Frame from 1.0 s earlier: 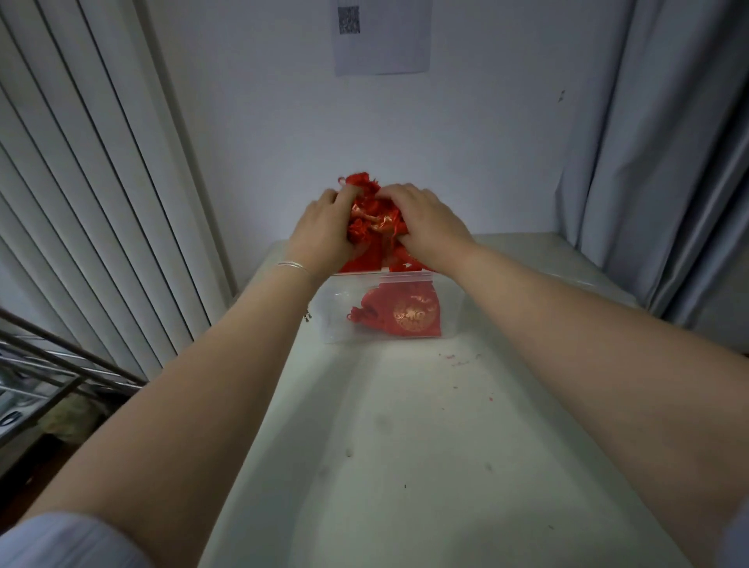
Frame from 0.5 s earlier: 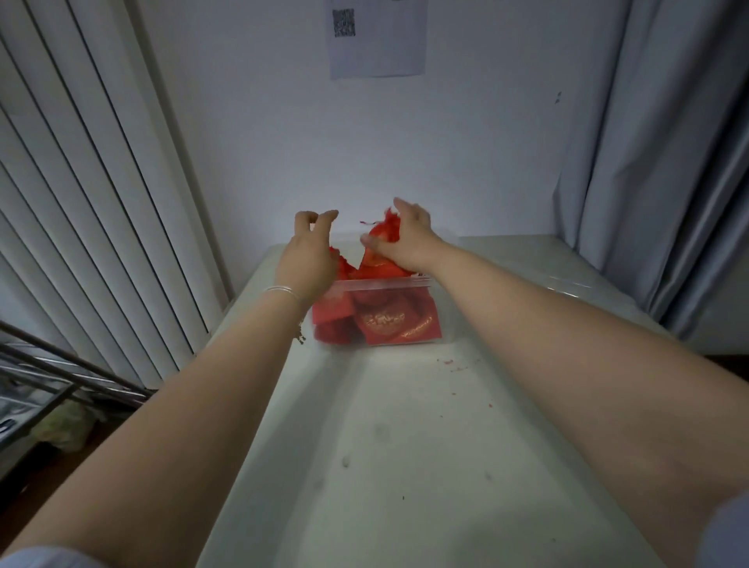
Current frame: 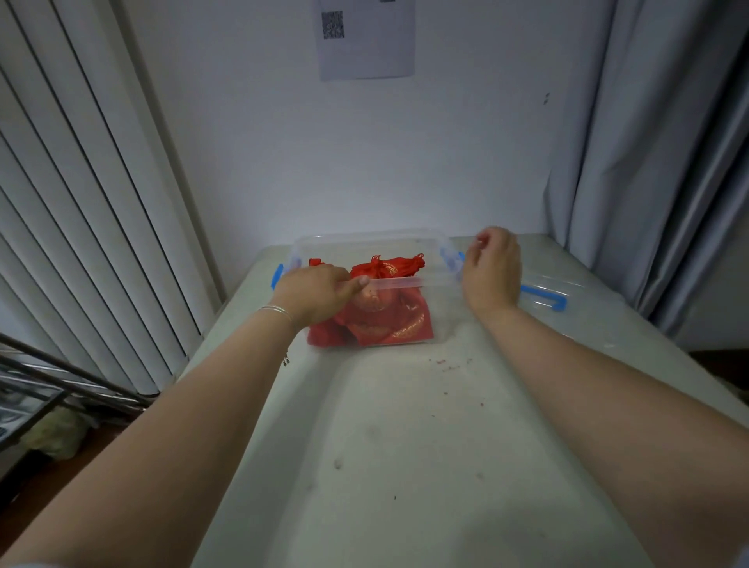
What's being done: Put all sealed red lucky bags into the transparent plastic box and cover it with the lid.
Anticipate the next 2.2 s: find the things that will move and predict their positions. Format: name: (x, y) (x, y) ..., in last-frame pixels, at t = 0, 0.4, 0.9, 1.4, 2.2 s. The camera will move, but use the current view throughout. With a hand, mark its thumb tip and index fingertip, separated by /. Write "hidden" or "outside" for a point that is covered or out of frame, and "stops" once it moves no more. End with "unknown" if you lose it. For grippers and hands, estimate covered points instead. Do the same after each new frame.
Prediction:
transparent lid with blue handle: (548, 305) (543, 311) (469, 212) (376, 250) (373, 255)
left hand: (363, 273)/(342, 296) (365, 272)/(346, 292) (293, 229)/(305, 244) (291, 256)/(295, 262) (296, 265)/(286, 268)
right hand: (482, 250)/(485, 245) (511, 324)/(515, 315) (455, 240)/(450, 222) (358, 273)/(350, 258) (443, 249)/(450, 267)

